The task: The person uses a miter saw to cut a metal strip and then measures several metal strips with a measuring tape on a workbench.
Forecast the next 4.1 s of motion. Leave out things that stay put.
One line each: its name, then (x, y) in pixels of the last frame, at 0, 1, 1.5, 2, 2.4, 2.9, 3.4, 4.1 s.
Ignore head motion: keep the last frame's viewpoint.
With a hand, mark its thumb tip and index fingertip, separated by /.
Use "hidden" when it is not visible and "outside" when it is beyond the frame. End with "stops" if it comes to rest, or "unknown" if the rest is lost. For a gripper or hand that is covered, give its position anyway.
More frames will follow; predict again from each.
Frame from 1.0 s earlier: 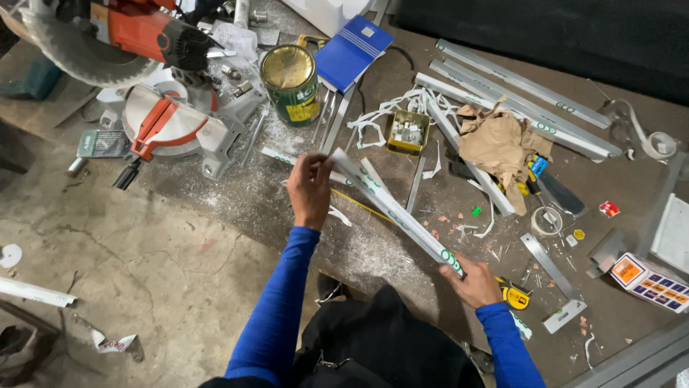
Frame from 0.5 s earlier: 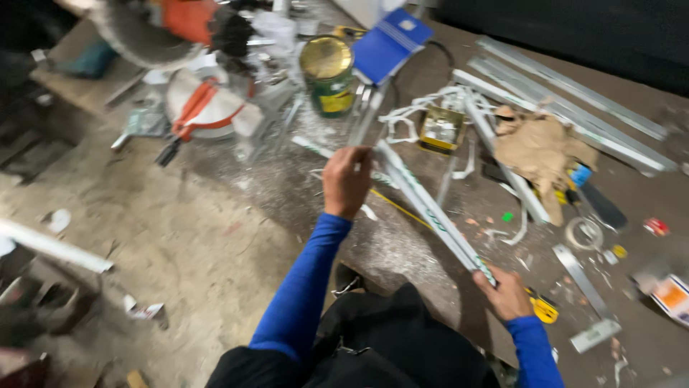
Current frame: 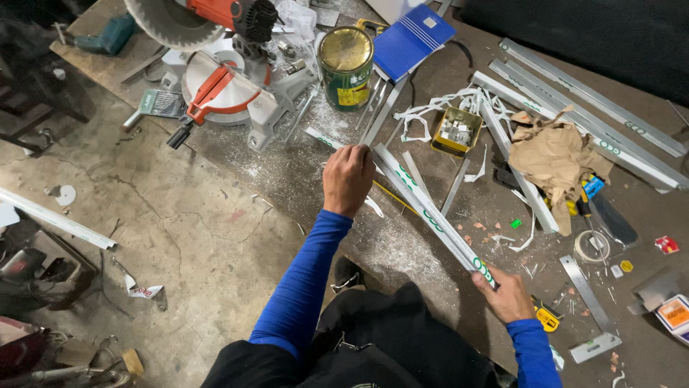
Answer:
left hand: (369, 152)/(366, 151) (374, 155)/(372, 152) (373, 155)/(373, 153) (375, 152)/(372, 151) (377, 152)/(373, 151) (382, 154)/(378, 153) (385, 155)/(380, 150) (377, 155)/(375, 155)

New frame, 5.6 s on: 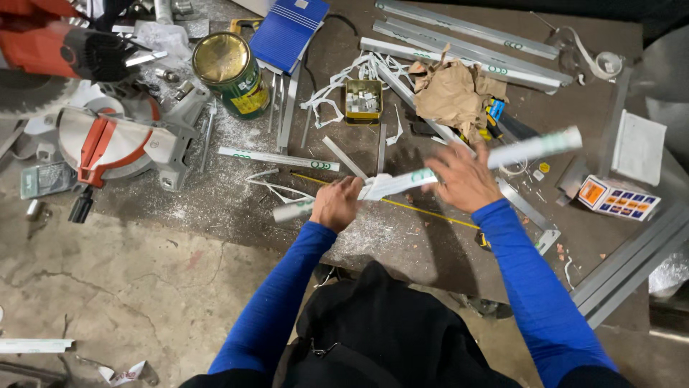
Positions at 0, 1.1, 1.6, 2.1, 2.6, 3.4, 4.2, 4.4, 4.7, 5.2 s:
long aluminum strip: (426, 176) (337, 221) (373, 244) (393, 246) (382, 246) (379, 237) (392, 241) (382, 238) (351, 200) (319, 202)
yellow tape measure: (484, 239) (484, 239) (484, 239) (484, 239) (484, 229) (483, 264) (508, 229) (493, 235) (463, 246) (463, 246)
white protective film strip: (379, 185) (633, 176) (501, 149) (472, 161) stops
left hand: (361, 198)/(359, 176) (292, 240)/(279, 227) (343, 250)/(330, 236) (351, 242)/(352, 228) (295, 218)/(277, 216) (279, 214)/(272, 216) (380, 248)/(383, 226) (372, 240)/(375, 231) (376, 222)/(374, 200) (244, 175)/(239, 163)
right hand: (421, 197)/(429, 177) (644, 132)/(666, 129) (469, 174)/(481, 147) (421, 260)/(418, 246) (456, 237)/(474, 218) (475, 269)/(476, 262) (509, 229)/(524, 221) (464, 253)/(474, 238) (409, 243)/(415, 226) (387, 245)/(393, 228)

